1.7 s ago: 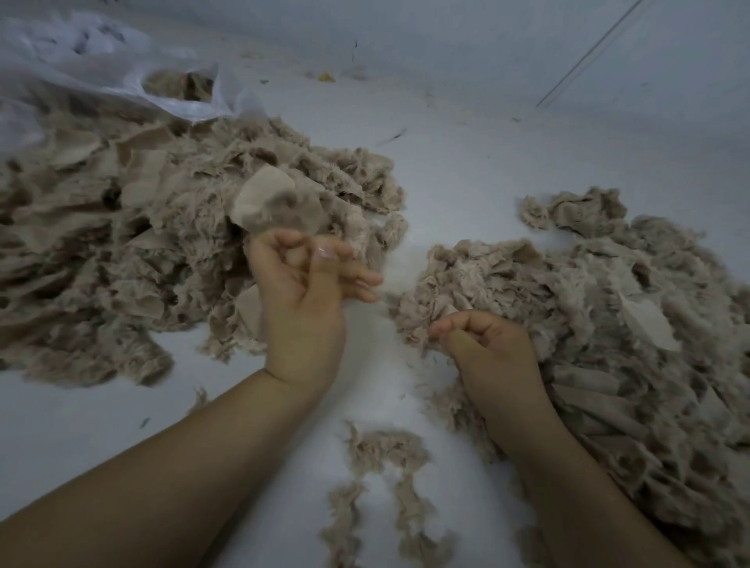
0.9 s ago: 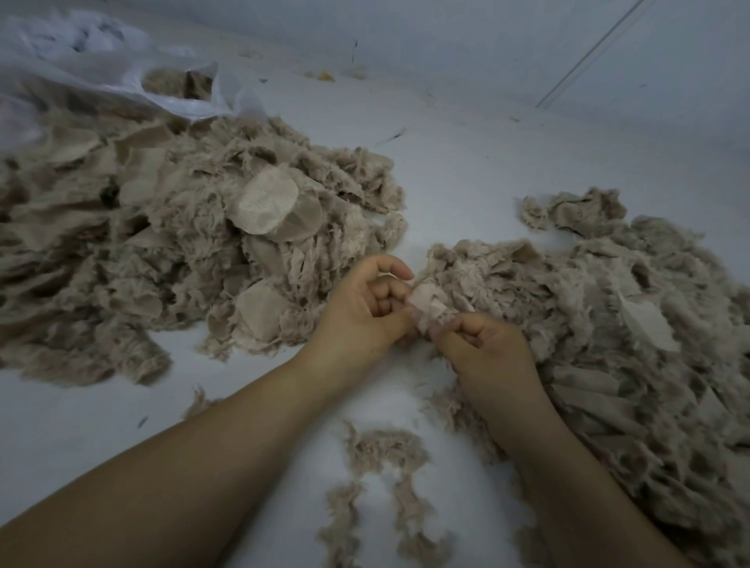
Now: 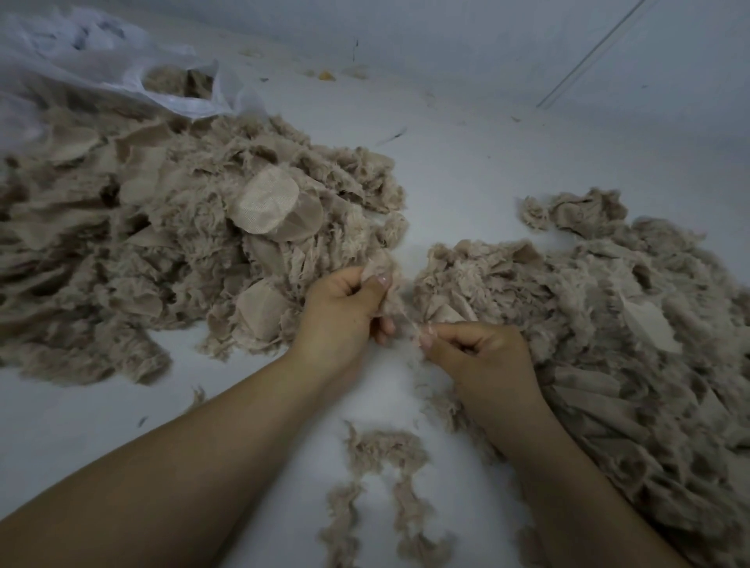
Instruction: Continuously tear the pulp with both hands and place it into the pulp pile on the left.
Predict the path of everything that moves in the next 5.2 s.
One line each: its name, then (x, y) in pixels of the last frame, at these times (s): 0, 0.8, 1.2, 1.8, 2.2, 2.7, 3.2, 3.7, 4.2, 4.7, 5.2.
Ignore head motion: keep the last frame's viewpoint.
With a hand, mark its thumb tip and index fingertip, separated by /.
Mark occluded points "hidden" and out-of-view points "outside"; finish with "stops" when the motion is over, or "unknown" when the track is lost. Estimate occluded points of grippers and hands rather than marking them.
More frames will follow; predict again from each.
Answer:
ragged beige pulp piece: (388, 288) (418, 337) (419, 324) (425, 313) (410, 303) (428, 316) (394, 271) (394, 271) hidden hidden hidden
left hand: (384, 276)/(394, 294) (440, 294)/(424, 328) (429, 298)/(416, 332) (420, 293)/(414, 323) (404, 278)/(400, 303) (425, 290)/(415, 328) (449, 338)/(458, 302) (442, 321)/(464, 333) (415, 296)/(426, 302) (443, 317)/(439, 315) (442, 317)/(417, 359)
right hand: (420, 331)/(415, 330) (433, 315)/(425, 349) (435, 309)/(440, 353) (414, 321)/(441, 368) (392, 380)/(391, 374) (437, 314)/(452, 358) (470, 308)/(439, 315) (468, 286)/(458, 347) (493, 299)/(488, 332) (457, 290)/(460, 353) (444, 329)/(469, 360)

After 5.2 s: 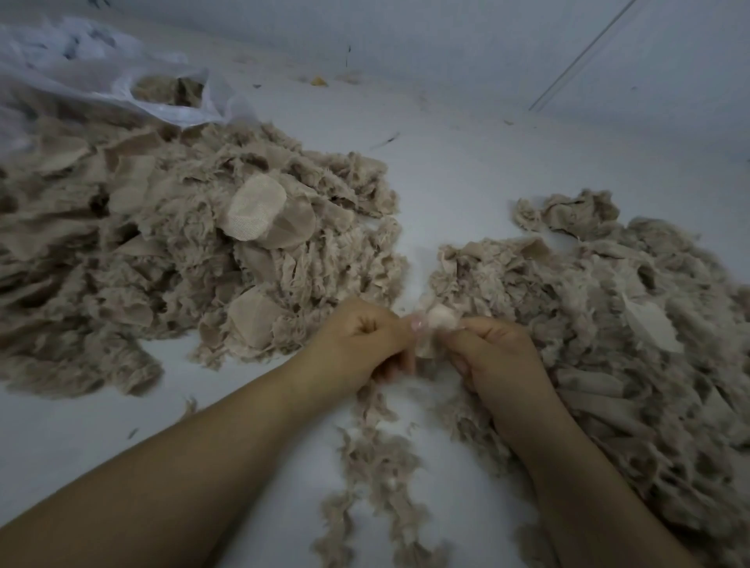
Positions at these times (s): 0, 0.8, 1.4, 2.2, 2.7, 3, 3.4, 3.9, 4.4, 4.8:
ragged beige pulp piece: (435, 328) (416, 356) (424, 337) hidden hidden hidden hidden hidden hidden hidden
heap of pulp shreds: (377, 480) (377, 480) (377, 480) (377, 480) (377, 480) (370, 531) (365, 524) stops
ragged beige pulp piece: hidden hidden hidden hidden hidden hidden (496, 293) (465, 327) (456, 333) (445, 345)
left hand: (434, 321)/(410, 364) (418, 304)/(408, 323) (414, 304)/(400, 343) (424, 309)/(439, 274) (478, 320)/(468, 260) (445, 399)/(446, 354) (486, 309)/(498, 263) (451, 337)/(476, 340) (453, 325)/(422, 346) (449, 344)/(420, 352)
right hand: (437, 332)/(462, 363) (415, 340)/(413, 364) (436, 314)/(420, 346) (457, 312)/(470, 277) (494, 310)/(505, 284) (507, 310)/(526, 282) (497, 308)/(498, 285) (479, 297)/(461, 325) (486, 313)/(499, 345) (454, 307)/(443, 334)

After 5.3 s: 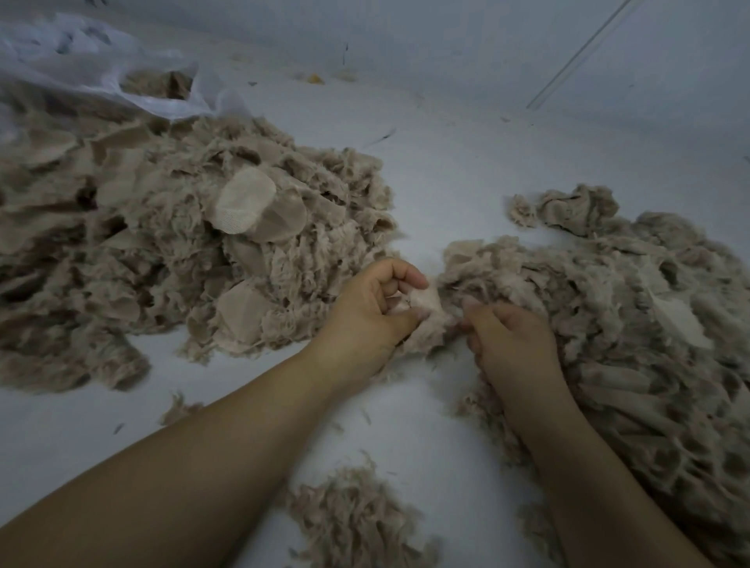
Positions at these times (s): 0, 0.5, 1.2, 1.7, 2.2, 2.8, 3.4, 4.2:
ragged beige pulp piece: (423, 320) (451, 305) (445, 320) (441, 322) (454, 332) (433, 311) (454, 301) (448, 312)
left hand: (423, 311)/(424, 287) (409, 295)/(409, 291) (405, 255)/(433, 287) (415, 319)/(415, 276) (447, 339)/(455, 309) (416, 284)/(423, 298) (441, 331)/(425, 379) (428, 296)/(414, 334)
right hand: (464, 294)/(472, 340) (471, 292)/(469, 323) (459, 298)/(465, 289) (460, 318)/(463, 331) (456, 325)/(457, 331) (423, 327)/(438, 304) (465, 304)/(469, 334) (466, 290)/(449, 329)

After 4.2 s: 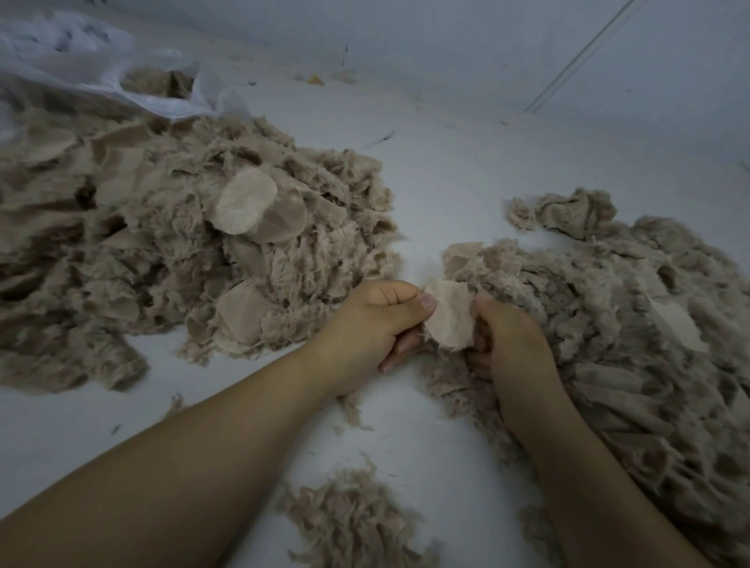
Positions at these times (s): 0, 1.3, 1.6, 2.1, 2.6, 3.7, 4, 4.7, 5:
ragged beige pulp piece: hidden (433, 321) (437, 318) (435, 323) (431, 336) (437, 309) (438, 307) hidden hidden
left hand: (428, 298)/(414, 336) (428, 305)/(433, 314) (439, 294)/(431, 308) (436, 339)/(401, 373) (428, 327)/(430, 333) (414, 285)/(414, 301) (416, 291)/(416, 308) (428, 315)/(426, 320) (442, 325)/(441, 282)
right hand: (466, 292)/(450, 331) (437, 309)/(435, 327) (443, 308)/(451, 332) (447, 304)/(460, 336) (436, 314)/(441, 340) (454, 304)/(462, 345) (463, 299)/(475, 346) (444, 317)/(435, 307) (441, 321)/(439, 322)

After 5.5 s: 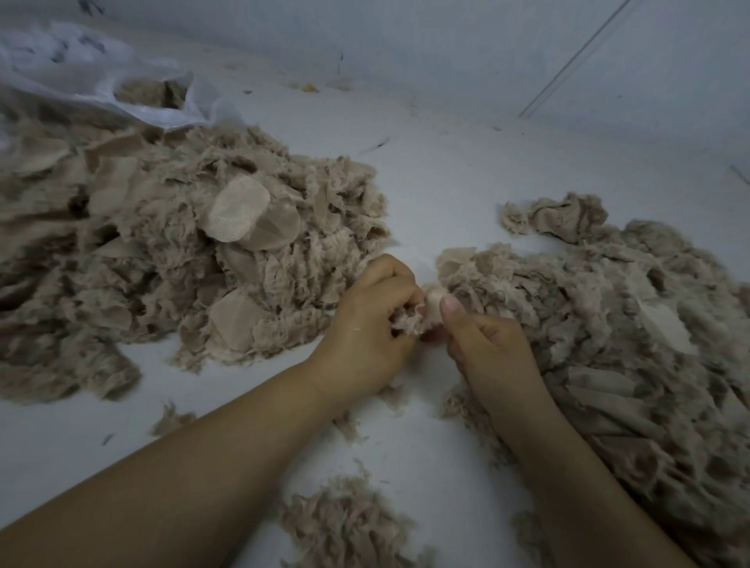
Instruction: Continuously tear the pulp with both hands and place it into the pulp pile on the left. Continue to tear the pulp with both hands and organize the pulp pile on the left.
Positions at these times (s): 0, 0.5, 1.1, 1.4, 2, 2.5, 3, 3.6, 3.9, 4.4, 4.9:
ragged beige pulp piece: (424, 312) (446, 315) (445, 311) (459, 308) (452, 318) (452, 312) (444, 340) (402, 296) hidden hidden hidden
ragged beige pulp piece: hidden hidden hidden hidden hidden hidden hidden hidden hidden (443, 347) (426, 325)
left hand: (405, 318)/(409, 314) (393, 313)/(401, 306) (444, 314)/(420, 335) (392, 273)/(400, 309) (426, 348)/(413, 365) (454, 439)/(448, 454) (442, 337)/(414, 356) (379, 277)/(390, 284) (469, 399)/(456, 366) (422, 320)/(422, 334) (411, 308)/(409, 323)
right hand: (442, 298)/(450, 359) (451, 312)/(486, 349) (455, 305)/(478, 343) (471, 305)/(483, 340) (468, 305)/(487, 340) (465, 308)/(494, 340) (455, 322)/(481, 351) (436, 323)/(435, 348) (475, 293)/(470, 327) (477, 295)/(472, 330) (428, 321)/(428, 327)

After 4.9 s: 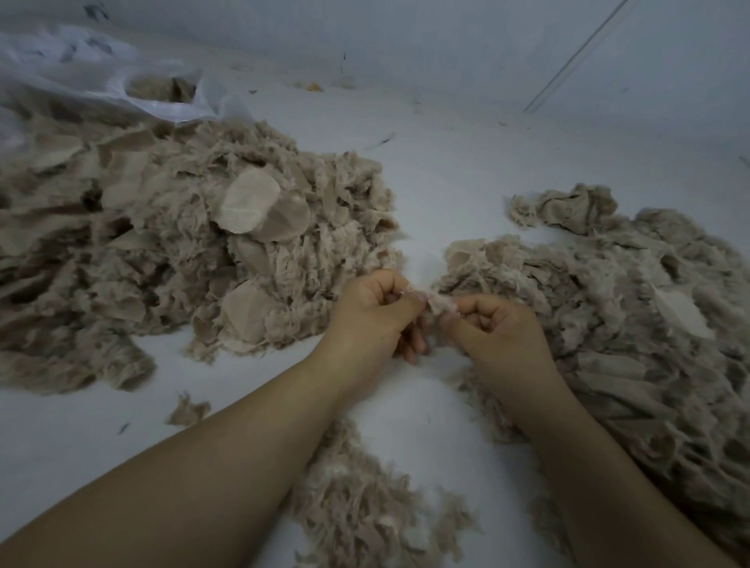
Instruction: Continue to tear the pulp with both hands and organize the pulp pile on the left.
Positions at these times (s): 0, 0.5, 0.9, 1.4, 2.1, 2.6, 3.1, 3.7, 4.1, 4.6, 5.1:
ragged beige pulp piece: (437, 314) (431, 321) (440, 323) (437, 309) (443, 323) (449, 323) (463, 316) (442, 329) hidden hidden hidden
ragged beige pulp piece: hidden hidden hidden hidden hidden hidden hidden hidden (486, 403) (469, 364) (460, 360)
left hand: (422, 297)/(421, 311) (410, 293)/(406, 304) (433, 297)/(435, 312) (442, 305)/(437, 305) (432, 283)/(422, 319) (428, 286)/(419, 318) (403, 299)/(396, 323) (424, 295)/(411, 325) (469, 376)/(461, 348) (435, 315)/(432, 326) (427, 300)/(426, 314)
right hand: (439, 311)/(439, 317) (438, 307)/(437, 336) (437, 298)/(436, 339) (464, 283)/(459, 334) (429, 303)/(445, 328) (454, 289)/(446, 325) (470, 289)/(459, 329) (456, 290)/(449, 342) (486, 278)/(465, 321) (501, 274)/(474, 314) (504, 273)/(480, 309)

